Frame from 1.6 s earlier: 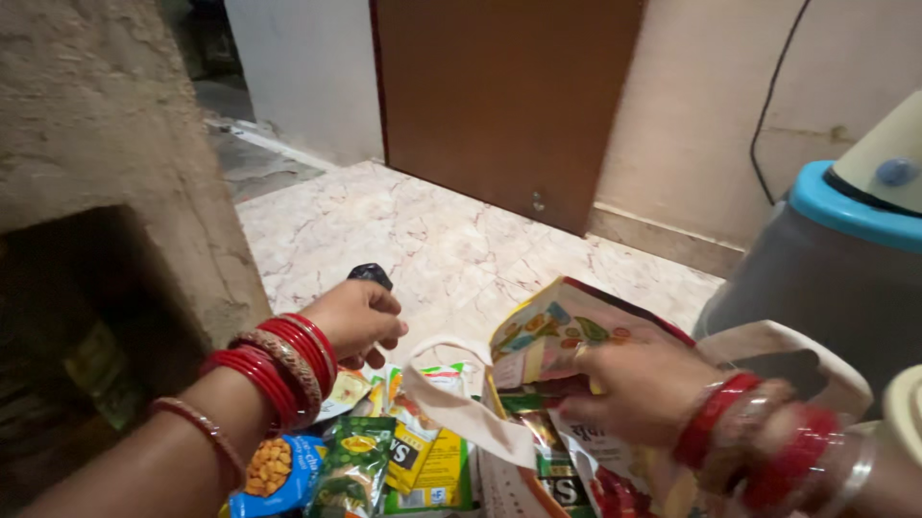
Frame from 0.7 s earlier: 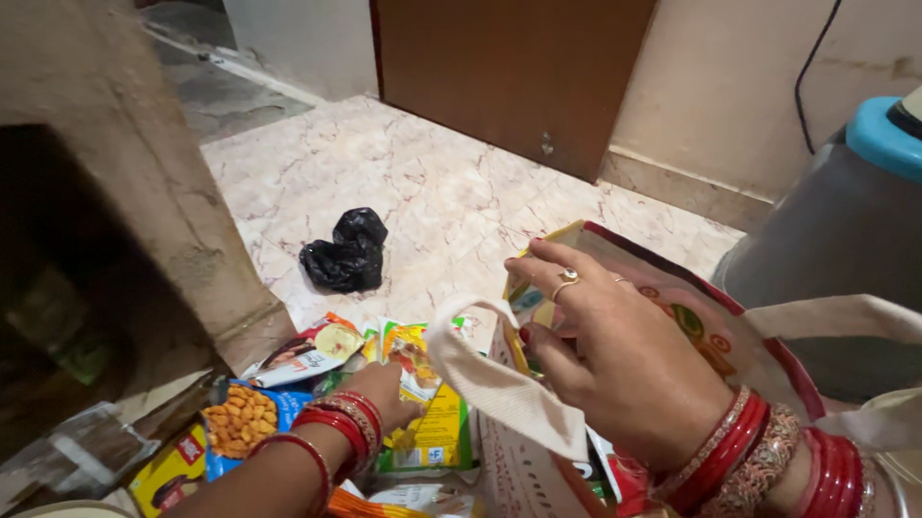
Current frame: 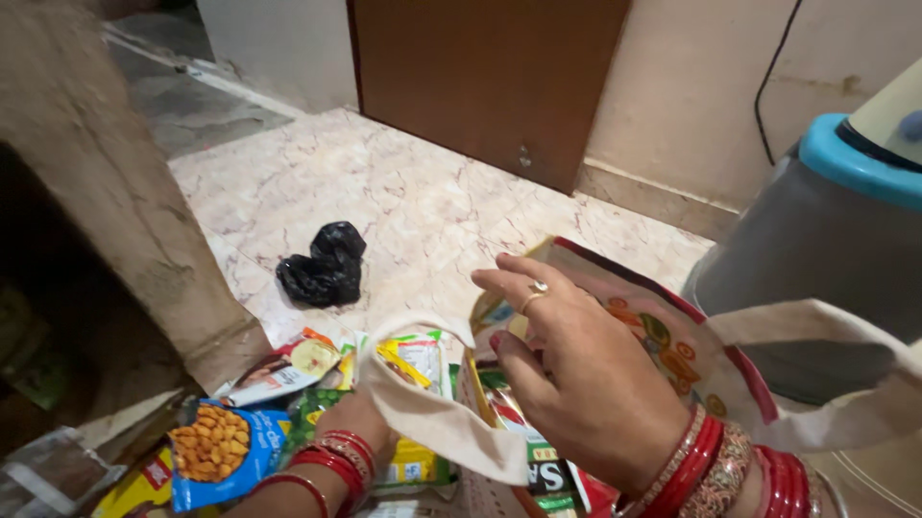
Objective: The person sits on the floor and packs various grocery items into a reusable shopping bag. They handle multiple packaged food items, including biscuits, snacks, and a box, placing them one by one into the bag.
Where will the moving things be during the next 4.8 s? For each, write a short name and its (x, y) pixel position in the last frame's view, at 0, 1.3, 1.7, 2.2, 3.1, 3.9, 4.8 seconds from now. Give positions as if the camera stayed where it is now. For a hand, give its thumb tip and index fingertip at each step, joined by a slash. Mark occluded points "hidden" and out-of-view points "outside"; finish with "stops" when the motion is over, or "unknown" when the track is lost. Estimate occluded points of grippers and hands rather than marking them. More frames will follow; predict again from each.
small yellow and white packet: (403, 377) (380, 264) (497, 114) (635, 279) (569, 391) (549, 364) (537, 466)
left hand: (389, 426)/(378, 415) (364, 264)/(364, 272) (451, 137)/(464, 109) (516, 211)/(484, 189) (485, 277)/(458, 250) (463, 289)/(457, 269) (381, 316)/(368, 303)
right hand: (499, 345)/(483, 286) (535, 318)/(515, 269) (586, 196)/(555, 193) (646, 234)/(633, 226) (582, 451)/(565, 408) (529, 408)/(552, 392) (548, 286)/(561, 286)

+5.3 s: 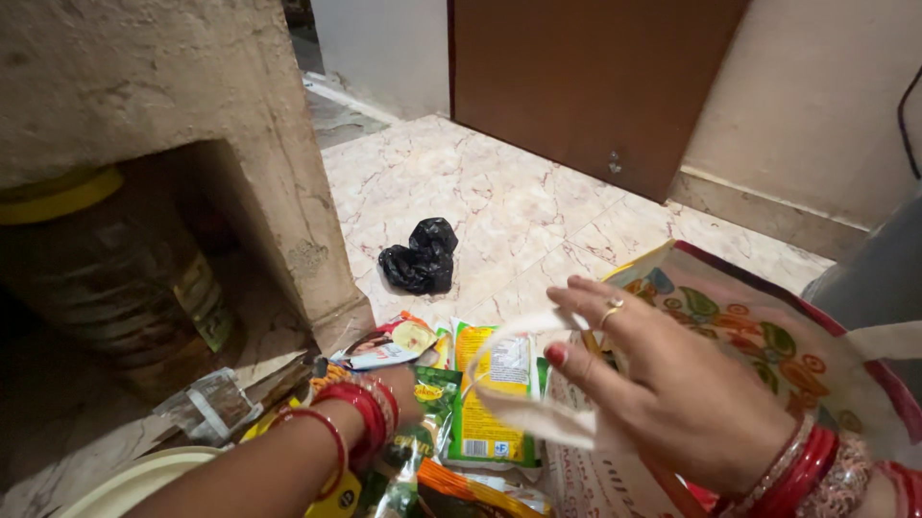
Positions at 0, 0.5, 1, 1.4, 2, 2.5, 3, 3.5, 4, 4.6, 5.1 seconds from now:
long green Sevian vermicelli packet: (411, 446) (432, 414) (403, 398) (411, 340) (386, 338) (477, 76) (859, 190) outside (900, 408) (681, 394) (666, 372)
printed reusable shopping bag: (706, 388) (706, 388) (706, 388) (706, 388) (706, 388) (706, 388) (706, 388) (744, 408) (740, 389) (721, 390) (724, 375)
left hand: (413, 416)/(398, 405) (410, 458)/(397, 402) (411, 394)/(390, 373) (425, 319)/(416, 325) (400, 317)/(398, 312) (423, 49)/(429, 62) (691, 128)/(687, 143) (602, 329)/(561, 275) (594, 301)/(584, 315) (591, 296)/(588, 307) (600, 293)/(597, 297)
right hand: (561, 357)/(560, 302) (578, 334)/(565, 302) (598, 337)/(569, 307) (606, 333)/(577, 304) (616, 326)/(584, 294) (692, 226)/(654, 211) (713, 231)/(676, 180) outside/(838, 269) (833, 366)/(783, 343) (640, 481)/(662, 384) (636, 425)/(657, 350)

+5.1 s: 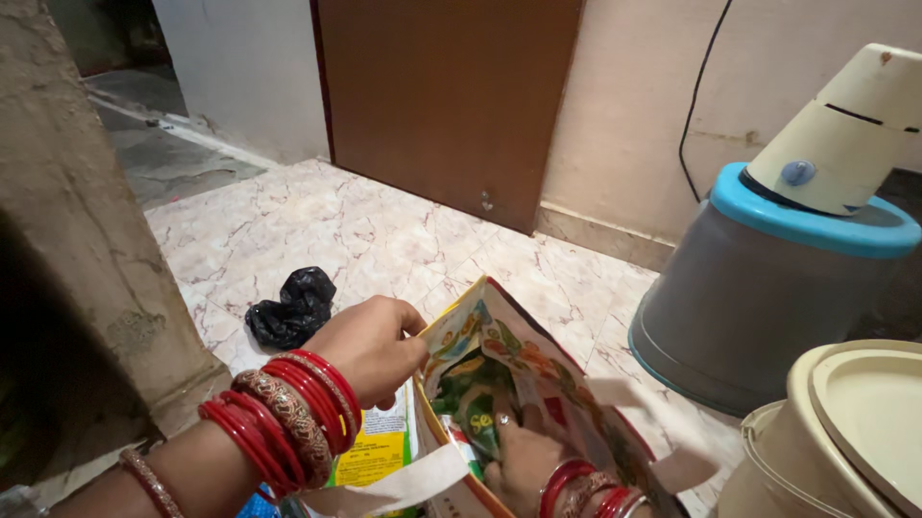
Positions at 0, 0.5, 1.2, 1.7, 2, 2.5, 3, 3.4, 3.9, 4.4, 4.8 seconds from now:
long green Sevian vermicelli packet: (483, 414) (481, 418) (492, 448) (477, 448) (493, 446) (470, 389) stops
small green and white sachet: (291, 512) (291, 512) (291, 512) (291, 512) (291, 512) (291, 512) (291, 512) (299, 512) (294, 445) (271, 310) (417, 233)
left hand: (415, 350)/(422, 352) (445, 347)/(437, 352) (415, 384)/(409, 330) (422, 380)/(416, 344) (436, 349)/(406, 348) (310, 347)/(304, 360) (300, 490)/(295, 464) (318, 510)/(314, 507) (295, 449)/(285, 438) (275, 307)/(270, 293) (417, 239)/(415, 225)
right hand: (484, 464)/(502, 386) (460, 466)/(496, 404) (527, 502)/(554, 472) outside/(516, 491) (509, 467)/(517, 442) (444, 317)/(432, 306) (391, 388)/(383, 346) (388, 387)/(376, 351) (392, 384)/(383, 352) (416, 374)/(406, 343) (544, 243)/(454, 311)

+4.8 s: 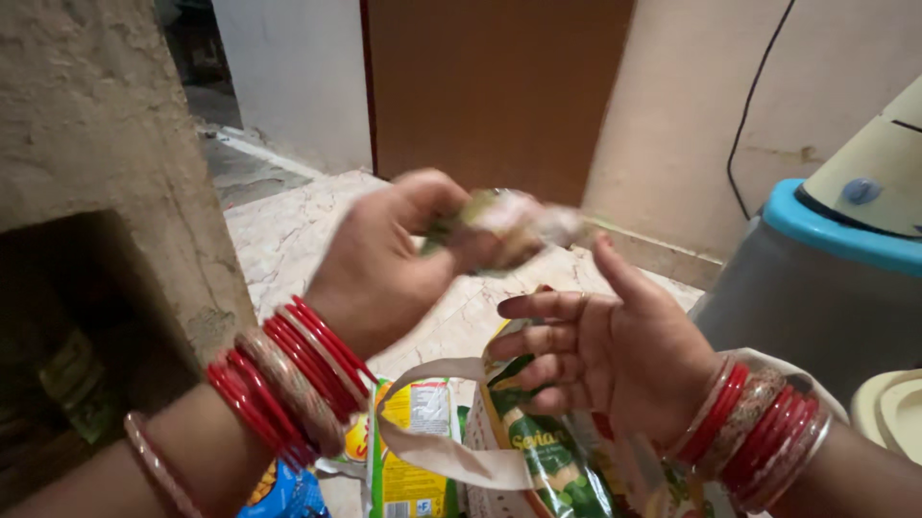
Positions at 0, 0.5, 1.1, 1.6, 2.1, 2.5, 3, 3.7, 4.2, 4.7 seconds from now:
small green and white sachet: (511, 230) (608, 319) (541, 434) (522, 431) (506, 451) (510, 445) (510, 445) (527, 459) stops
printed reusable shopping bag: (591, 424) (591, 424) (591, 424) (578, 407) (575, 412) (575, 407) (577, 409) (557, 407) stops
left hand: (485, 240)/(481, 228) (529, 298)/(543, 279) (490, 313)/(447, 292) (481, 348)/(459, 324) (471, 362)/(476, 336) (475, 357)/(481, 337) (467, 358)/(474, 339) (391, 329)/(393, 339) (294, 391)/(290, 397) (260, 461)/(252, 458)
right hand: (600, 248)/(512, 309) (602, 312)/(575, 306) (554, 435)/(557, 415) (539, 503)/(511, 414) (515, 504)/(500, 438) (518, 494)/(494, 426) (516, 501)/(497, 447) (491, 345)/(474, 316) (390, 367)/(374, 313) outside

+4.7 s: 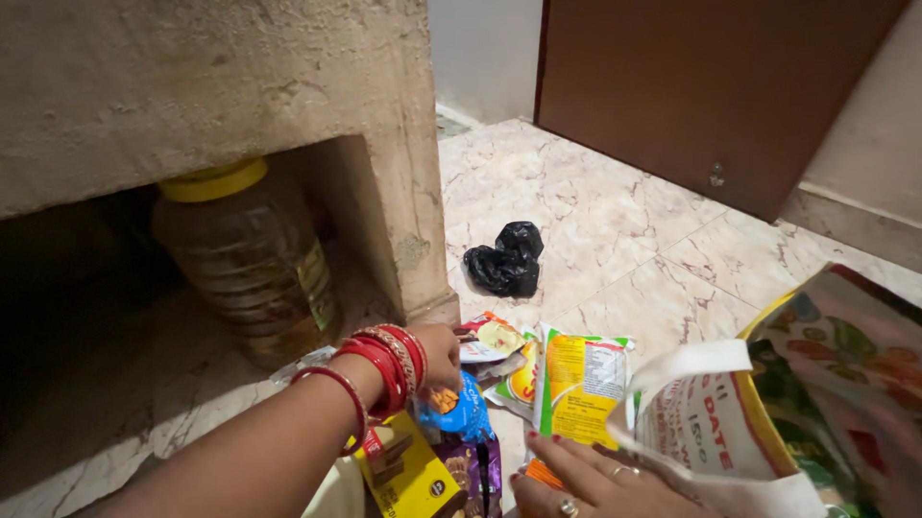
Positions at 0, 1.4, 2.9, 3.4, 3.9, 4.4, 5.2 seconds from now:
large yellow biscuit pack: (406, 469) (372, 429) outside outside outside outside (772, 464)
printed reusable shopping bag: (792, 410) (792, 410) (792, 410) (792, 410) (798, 424) (825, 419) (823, 439)
left hand: (459, 389)/(449, 384) (465, 441)/(461, 436) outside (868, 246)/(782, 246) (751, 330)/(719, 317) (755, 316)/(733, 312) (759, 319)/(731, 315)
right hand: (558, 517)/(525, 476) (551, 465)/(534, 398) outside outside outside outside/(871, 379) (794, 420)/(794, 410)

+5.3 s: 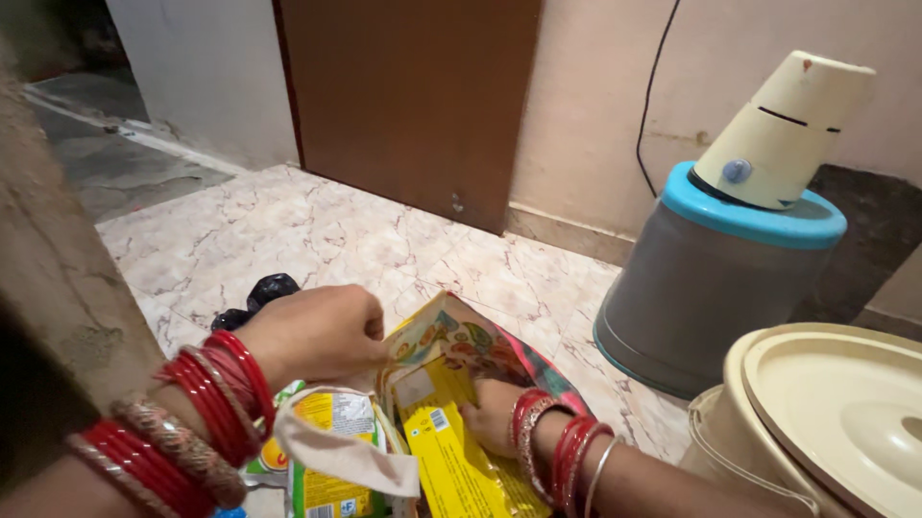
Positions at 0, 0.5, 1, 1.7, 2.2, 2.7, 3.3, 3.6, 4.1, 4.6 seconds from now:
printed reusable shopping bag: (478, 410) (492, 422) (487, 416) (495, 422) (488, 419) (483, 423) (483, 424) (470, 414) stops
left hand: (379, 358)/(365, 357) (358, 413)/(332, 416) (386, 394)/(360, 412) (425, 360)/(382, 381) (419, 378)/(374, 392) (407, 374)/(386, 386) (413, 369)/(383, 386) (368, 328)/(353, 352) (232, 366)/(206, 383) (178, 472)/(141, 467)
right hand: (465, 411)/(483, 405) (555, 500)/(548, 461) outside/(457, 443) outside/(456, 439) outside/(454, 447) outside/(435, 437) outside/(439, 453) (467, 466)/(451, 413) (343, 336)/(357, 312) (269, 445)/(280, 408)

